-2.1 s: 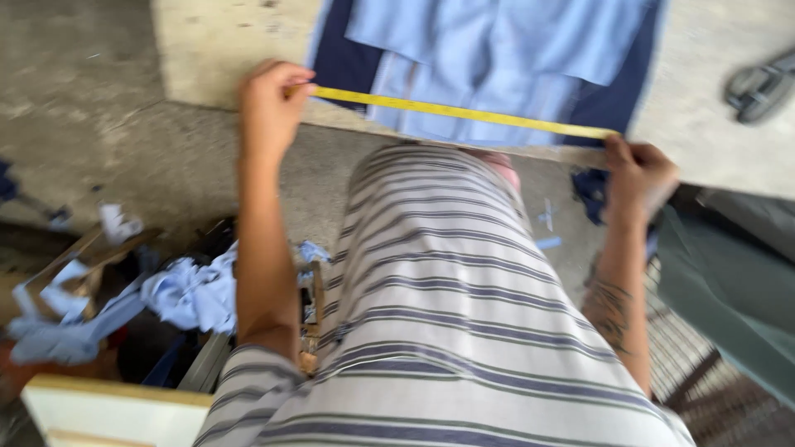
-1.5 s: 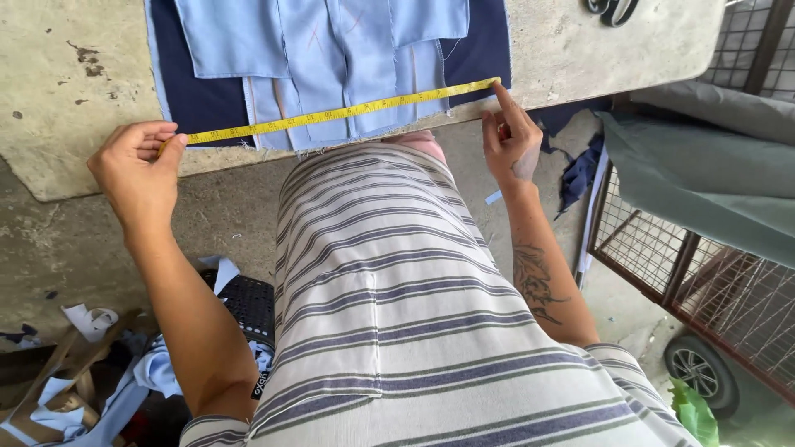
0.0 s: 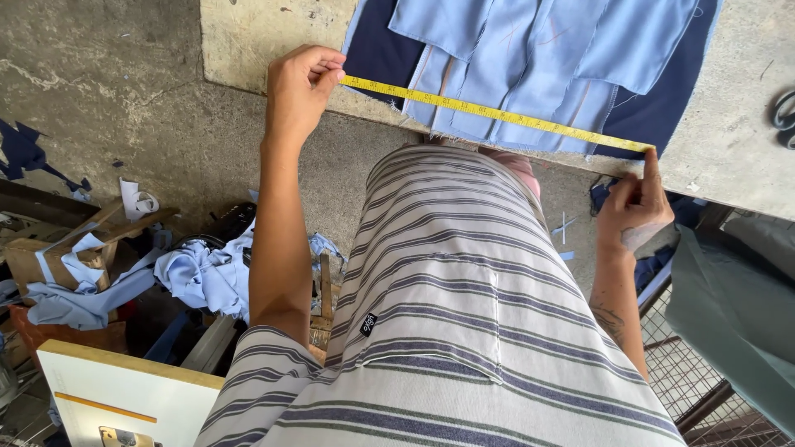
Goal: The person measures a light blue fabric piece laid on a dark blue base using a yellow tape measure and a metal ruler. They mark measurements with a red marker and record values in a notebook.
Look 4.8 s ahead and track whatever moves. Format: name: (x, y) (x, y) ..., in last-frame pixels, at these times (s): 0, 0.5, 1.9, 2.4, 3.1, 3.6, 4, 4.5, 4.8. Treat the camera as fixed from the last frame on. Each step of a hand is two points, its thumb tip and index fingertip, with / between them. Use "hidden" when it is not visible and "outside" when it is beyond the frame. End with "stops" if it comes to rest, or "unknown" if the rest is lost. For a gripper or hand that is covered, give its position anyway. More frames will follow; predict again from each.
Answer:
yellow tape measure: (494, 113) (484, 114) (484, 113) (492, 113) (463, 114) (457, 111) (463, 110) (476, 112) (476, 112)
red tailor's chalk marker: hidden hidden hidden hidden (347, 102) (346, 92) (399, 152) (660, 169) (662, 160)
left hand: (342, 74)/(344, 60) (345, 73)/(345, 62) (346, 73)/(343, 60) (344, 76)/(341, 60) (339, 78)/(328, 71) (338, 75)/(326, 69) (341, 76)/(336, 63) stops
right hand: (647, 183)/(651, 149) (630, 177)/(642, 151) (631, 185)/(641, 153) (634, 184)/(647, 153) (351, 108)/(360, 121) (351, 86)/(373, 106) (400, 155)/(403, 163) (655, 166)/(640, 177) (655, 157)/(642, 173)

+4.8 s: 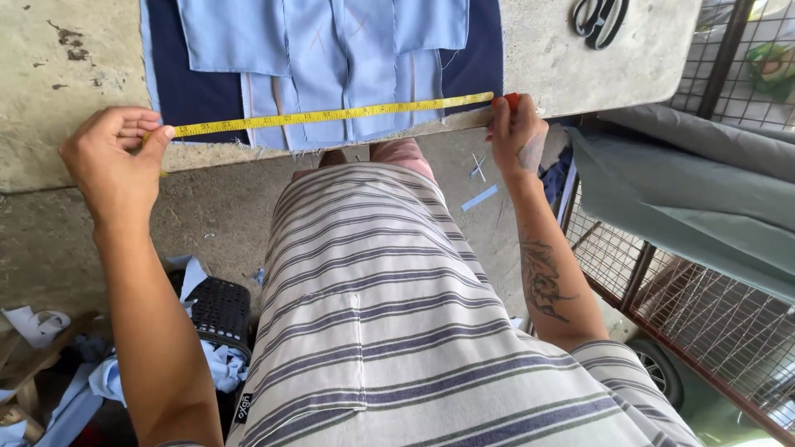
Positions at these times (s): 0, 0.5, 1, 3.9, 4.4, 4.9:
yellow tape measure: (330, 115) (287, 66) (316, 46) hidden hidden outside
left hand: (170, 129)/(156, 120) (394, 91)/(431, 64) (490, 95)/(507, 85) unknown
right hand: (504, 100)/(500, 117) (504, 99)/(509, 118) (517, 110)/(519, 125) (451, 39)/(440, 4) (409, 30)/(382, 12) (322, 104)/(305, 112)

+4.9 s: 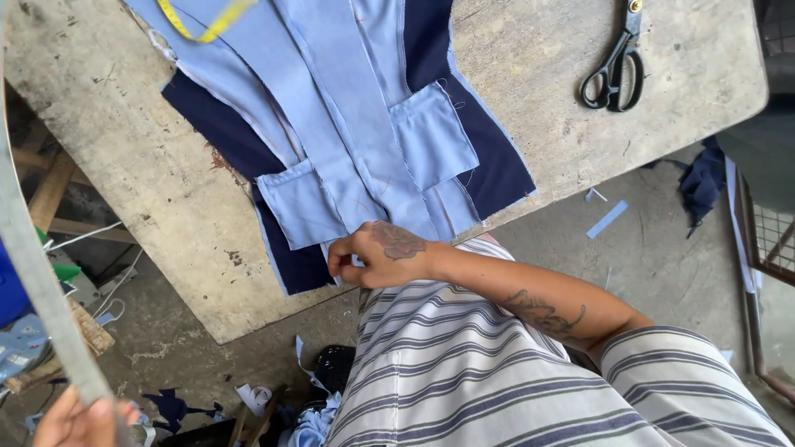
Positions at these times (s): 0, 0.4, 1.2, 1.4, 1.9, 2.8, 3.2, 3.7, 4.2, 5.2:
curved metal ruler: (27, 255) (278, 133) (444, 85) (442, 86) (446, 92) (449, 105) (452, 109) (454, 108) (454, 110) (456, 104)
left hand: (123, 385)/(108, 371) (417, 253)/(398, 228) (432, 92)/(423, 76) (414, 71)/(409, 42) (436, 79)/(434, 28) (437, 80)/(431, 25) (439, 81)/(420, 16) (439, 81)/(419, 10) (439, 78)/(421, 10) (444, 78)/(428, 9)
right hand: (343, 271)/(336, 276) (385, 231)/(384, 213) (496, 192)/(508, 173) (493, 189)/(500, 172) (501, 167)/(505, 167) (486, 102)/(497, 110) (485, 101)/(499, 114) (488, 108)/(498, 119) (488, 108)/(497, 110) (459, 135)/(480, 121)

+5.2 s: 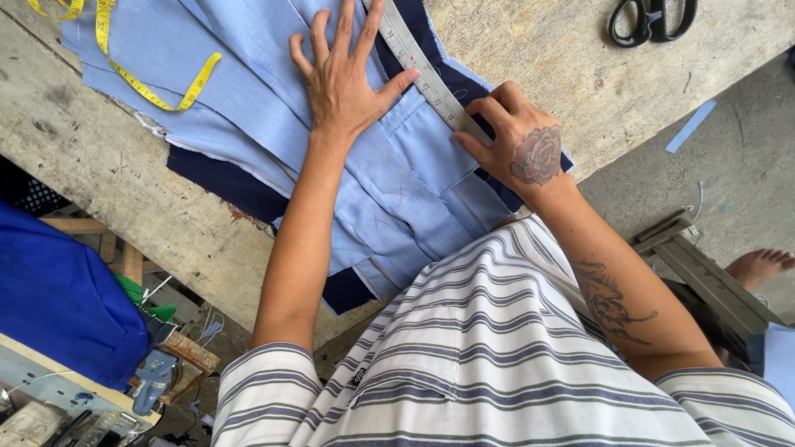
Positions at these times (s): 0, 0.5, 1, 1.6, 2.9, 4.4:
left hand: (420, 72)/outside (417, 65)/outside (416, 61)/outside stops
right hand: (452, 134)/(473, 111) (467, 148)/(482, 128) (473, 162)/(486, 145) (477, 161)/(475, 128) (480, 158)/(477, 129) (478, 158)/(479, 134)

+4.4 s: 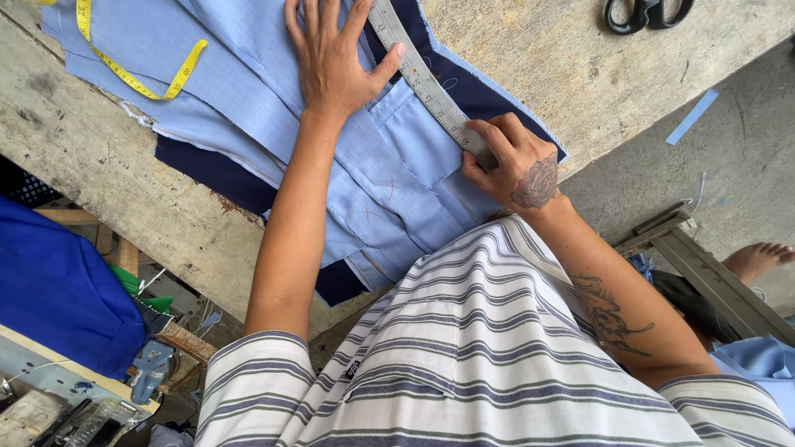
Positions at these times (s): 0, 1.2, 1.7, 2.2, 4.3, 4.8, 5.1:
red tailor's chalk marker: hidden (490, 103) outside hidden hidden hidden hidden
curved metal ruler: (435, 99) (450, 118) (439, 112) (431, 105) (463, 145) (482, 149) (500, 146)
right hand: (469, 149)/(470, 125) (500, 111)/(469, 91) outside outside (555, 246)/(552, 233) (565, 243)/(593, 252) (573, 241)/(601, 252)

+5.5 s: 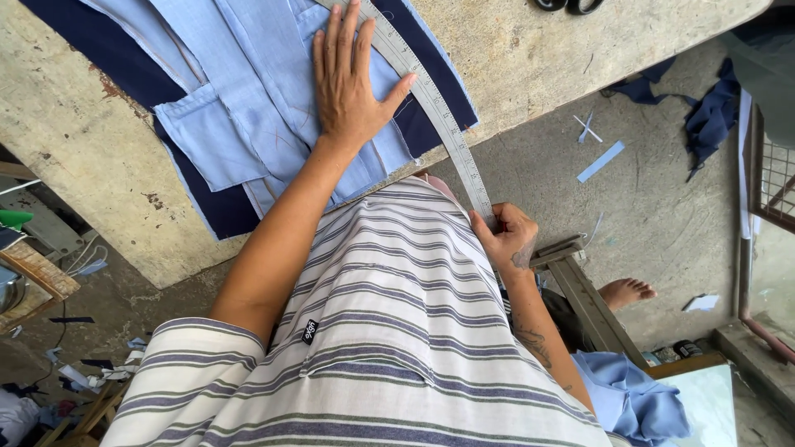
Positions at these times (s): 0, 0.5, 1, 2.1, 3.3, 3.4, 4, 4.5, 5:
red tailor's chalk marker: hidden hidden hidden (551, 160) outside outside outside (428, 83) (479, 190)
curved metal ruler: (430, 98) (441, 109) (440, 109) (446, 123) (421, 106) (422, 106) (417, 105) (428, 120) (419, 107)
left hand: (417, 72)/(374, 20) (417, 71)/(372, 21) (424, 77)/(372, 20) (422, 78)/(371, 25) (413, 86)/(364, 31) stops
right hand: (474, 212)/(493, 228) (494, 205)/(495, 223) (494, 203)/(493, 220) (542, 170)/(541, 145) outside outside outside/(370, 2) (430, 81)/(451, 102) (481, 194)/(472, 193)

